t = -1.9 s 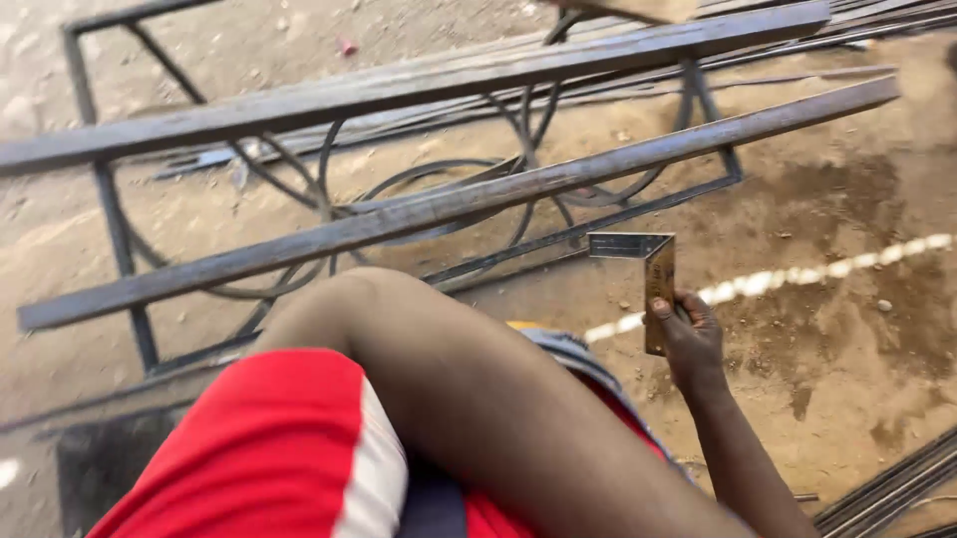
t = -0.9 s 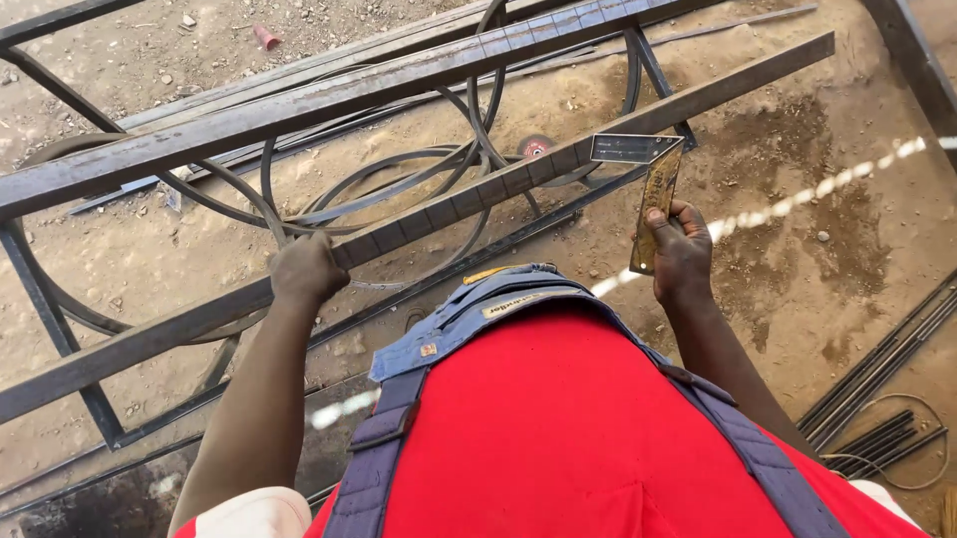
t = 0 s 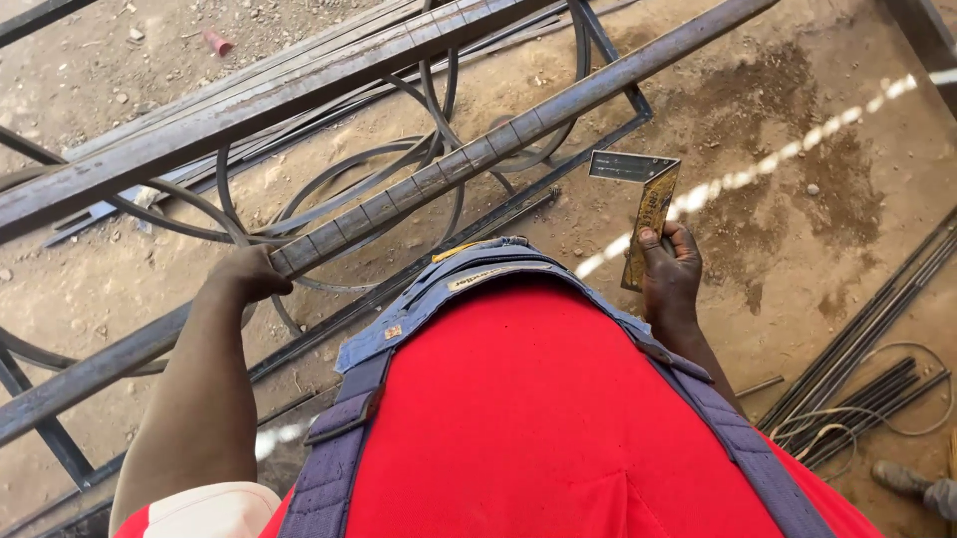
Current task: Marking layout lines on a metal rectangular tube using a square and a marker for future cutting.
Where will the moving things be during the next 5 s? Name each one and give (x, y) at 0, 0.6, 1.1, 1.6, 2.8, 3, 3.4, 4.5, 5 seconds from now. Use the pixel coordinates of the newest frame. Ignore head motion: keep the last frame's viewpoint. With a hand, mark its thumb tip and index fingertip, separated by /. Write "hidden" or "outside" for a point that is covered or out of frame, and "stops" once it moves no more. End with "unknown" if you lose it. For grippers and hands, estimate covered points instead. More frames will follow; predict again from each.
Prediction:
long rectangular steel tube: (381, 208) (335, 237) (364, 206) (418, 173) (404, 225) stops
yellow and black try square: (653, 197) (588, 249) (594, 234) (637, 246) (606, 215) (607, 214) (535, 204) (466, 193) (475, 192)
black and white marker: hidden hidden hidden hidden hidden hidden (568, 212) (629, 256) (591, 221)
left hand: (293, 292)/(282, 273) (288, 289)/(270, 261) (278, 274)/(264, 246) (282, 276)/(269, 249) (325, 291)/(289, 266) (331, 294)/(292, 270) (451, 262)/(404, 213) (438, 190)/(429, 163) (463, 178)/(436, 161)
right hand: (647, 227)/(651, 227) (583, 280)/(589, 279) (592, 268)/(601, 265) (628, 279)/(641, 276) (606, 246)/(610, 244) (610, 244)/(614, 241) (554, 238)/(562, 216) (613, 273)/(615, 258) (583, 248)/(579, 230)

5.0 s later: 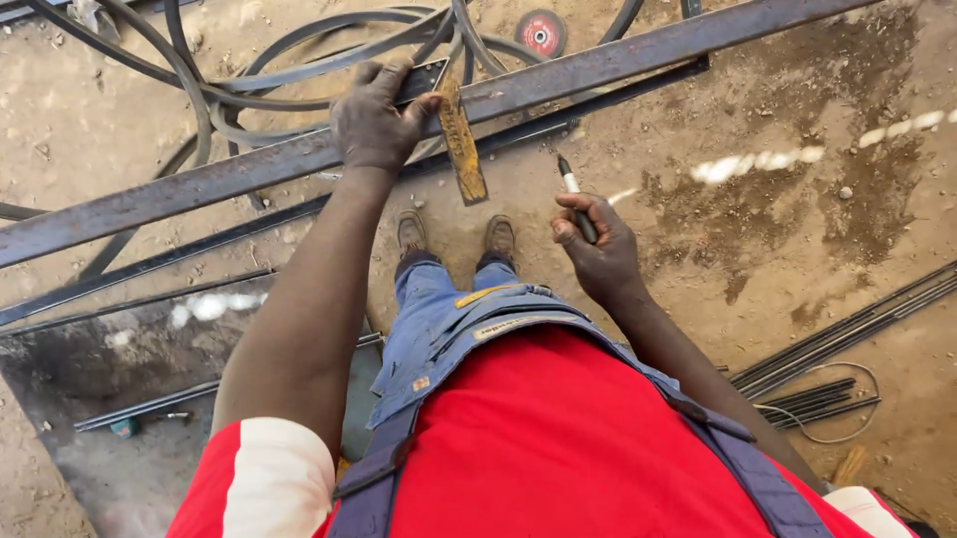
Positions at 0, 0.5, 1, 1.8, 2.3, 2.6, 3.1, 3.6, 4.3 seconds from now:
yellow and black try square: (453, 117) (456, 114) (456, 118) (455, 118) (422, 128) stops
black and white marker: (576, 197) (556, 169) (524, 121) (520, 153) (523, 162) (517, 164) (497, 152) (463, 121) (477, 176)
left hand: (440, 95)/(411, 61) (440, 91)/(415, 64) (436, 93)/(415, 64) (436, 95)/(411, 65) (401, 103)/(379, 75) (395, 106)/(369, 77) stops
right hand: (556, 227)/(559, 203) (562, 177)/(554, 160) (522, 138)/(526, 112) (521, 166)/(517, 148) (528, 178)/(523, 157) (524, 180)/(521, 158) (501, 171)/(494, 143) (470, 138)/(463, 112) (483, 191)/(475, 166)

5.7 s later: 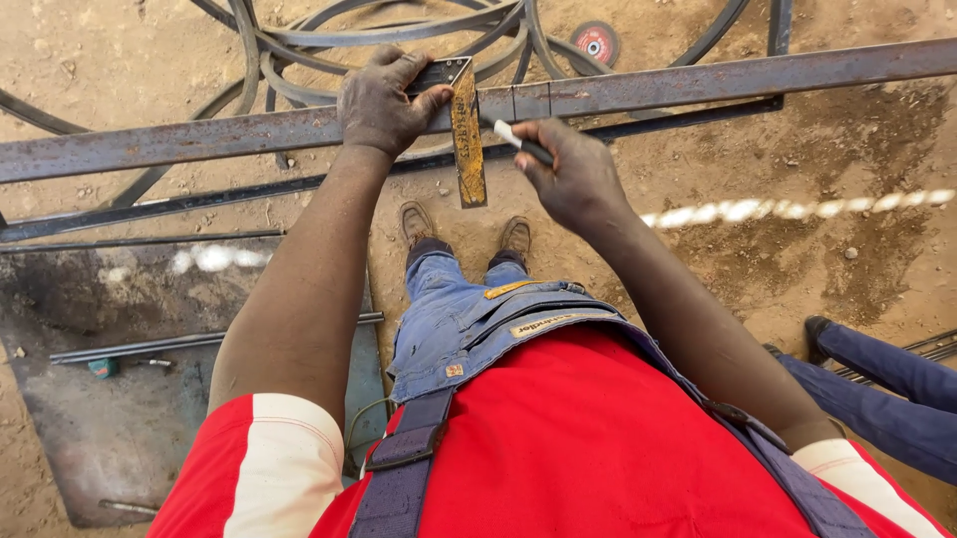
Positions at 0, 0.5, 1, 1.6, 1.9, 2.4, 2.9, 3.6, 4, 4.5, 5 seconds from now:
yellow and black try square: (465, 120) (429, 127) (424, 122) (426, 117) (427, 117) (411, 120) (392, 123) (391, 122) (392, 123) (390, 124) (382, 125)
black and white marker: (519, 142) (566, 197) (500, 219) (475, 124) (460, 118) (484, 189) (476, 199) (459, 183) (451, 164) (418, 126) (437, 197)
left hand: (451, 89)/(427, 56) (413, 100)/(394, 67) (406, 98)/(388, 60) (408, 89)/(389, 58) (410, 91)/(386, 53) (393, 94)/(371, 55) (376, 97)/(354, 63) (371, 94)/(349, 59) (371, 95)/(353, 61) (372, 96)/(349, 60) (366, 98)/(340, 59)
right hand: (521, 161)/(512, 141) (566, 214)/(564, 196) (502, 239)/(506, 214) (474, 142)/(477, 116) (463, 137)/(460, 113) (484, 205)/(481, 181) (477, 216)/(473, 193) (459, 200)/(457, 178) (453, 185)/(453, 160) (421, 146)/(416, 119) (440, 215)/(436, 191)

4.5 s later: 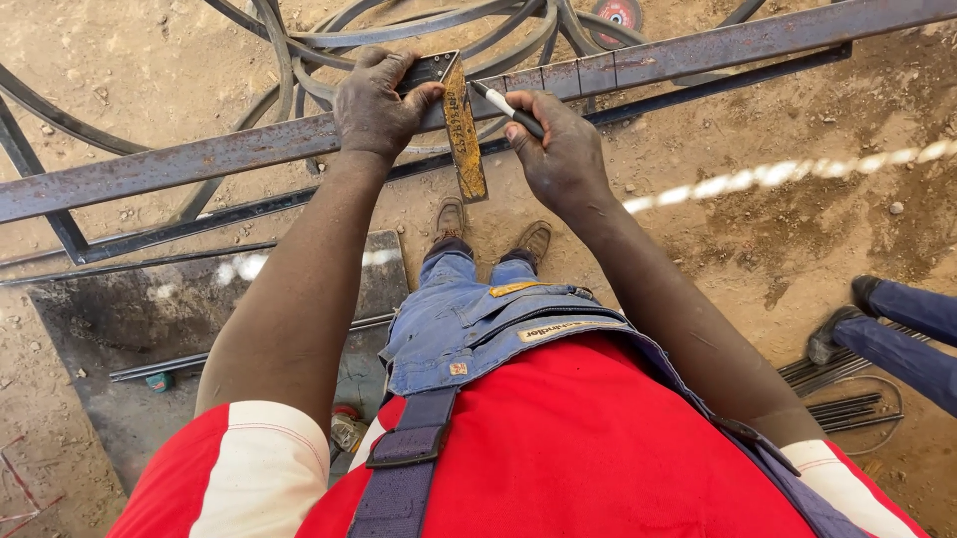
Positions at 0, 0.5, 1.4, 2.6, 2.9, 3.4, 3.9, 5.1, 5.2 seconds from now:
yellow and black try square: (459, 114) (450, 115) (425, 122) (424, 121) (424, 122) (388, 127) (393, 135) (388, 126) (388, 128)
black and white marker: (508, 109) (528, 179) (534, 193) (463, 115) (466, 143) (548, 207) (580, 227) (435, 158) (426, 145)
left hand: (441, 86)/(417, 52) (435, 89)/(407, 52) (406, 94)/(383, 63) (406, 92)/(380, 59) (405, 91)/(380, 59) (369, 101)/(347, 69) (372, 106)/(355, 81) (365, 99)/(343, 67) (366, 102)/(339, 64)
right hand: (511, 129)/(506, 102) (534, 197)/(525, 174) (540, 211)/(534, 184) (468, 134)/(461, 108) (469, 161)/(458, 140) (556, 223)/(547, 200) (588, 246)/(580, 222) (440, 180)/(438, 149) (431, 168)/(427, 140)

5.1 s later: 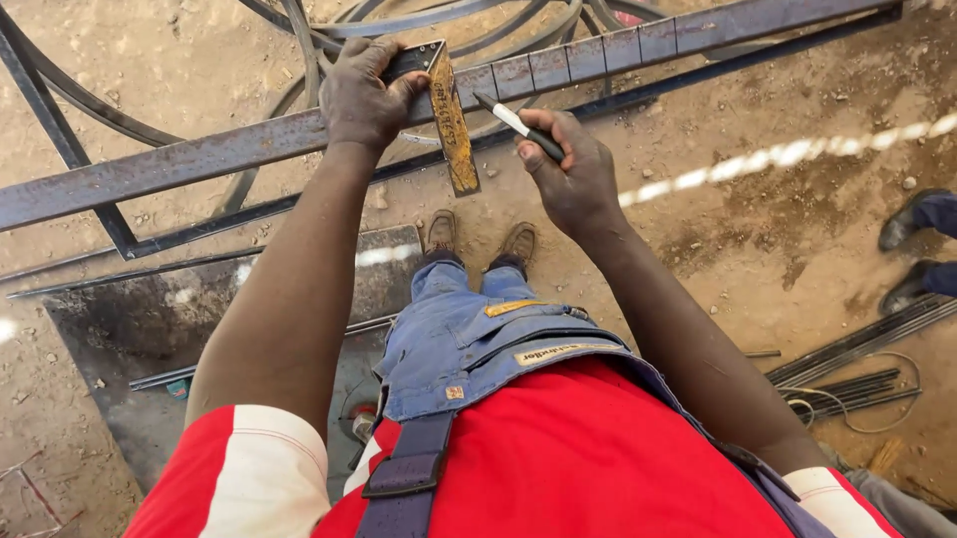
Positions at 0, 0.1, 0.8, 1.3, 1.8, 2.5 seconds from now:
yellow and black try square: (447, 105) (446, 106) (446, 107) (420, 112) (412, 115) (413, 116)
black and white marker: (519, 126) (508, 114) (490, 99) (526, 169) (518, 186) (472, 121)
left hand: (425, 77)/(403, 44) (426, 79)/(399, 41) (425, 75)/(401, 44) (399, 87)/(376, 53) (392, 86)/(368, 55) (392, 86)/(365, 52)
right hand: (524, 149)/(522, 116) (514, 137)/(508, 109) (494, 118)/(489, 92) (530, 185)/(522, 164) (524, 202)/(518, 178) (478, 141)/(472, 113)

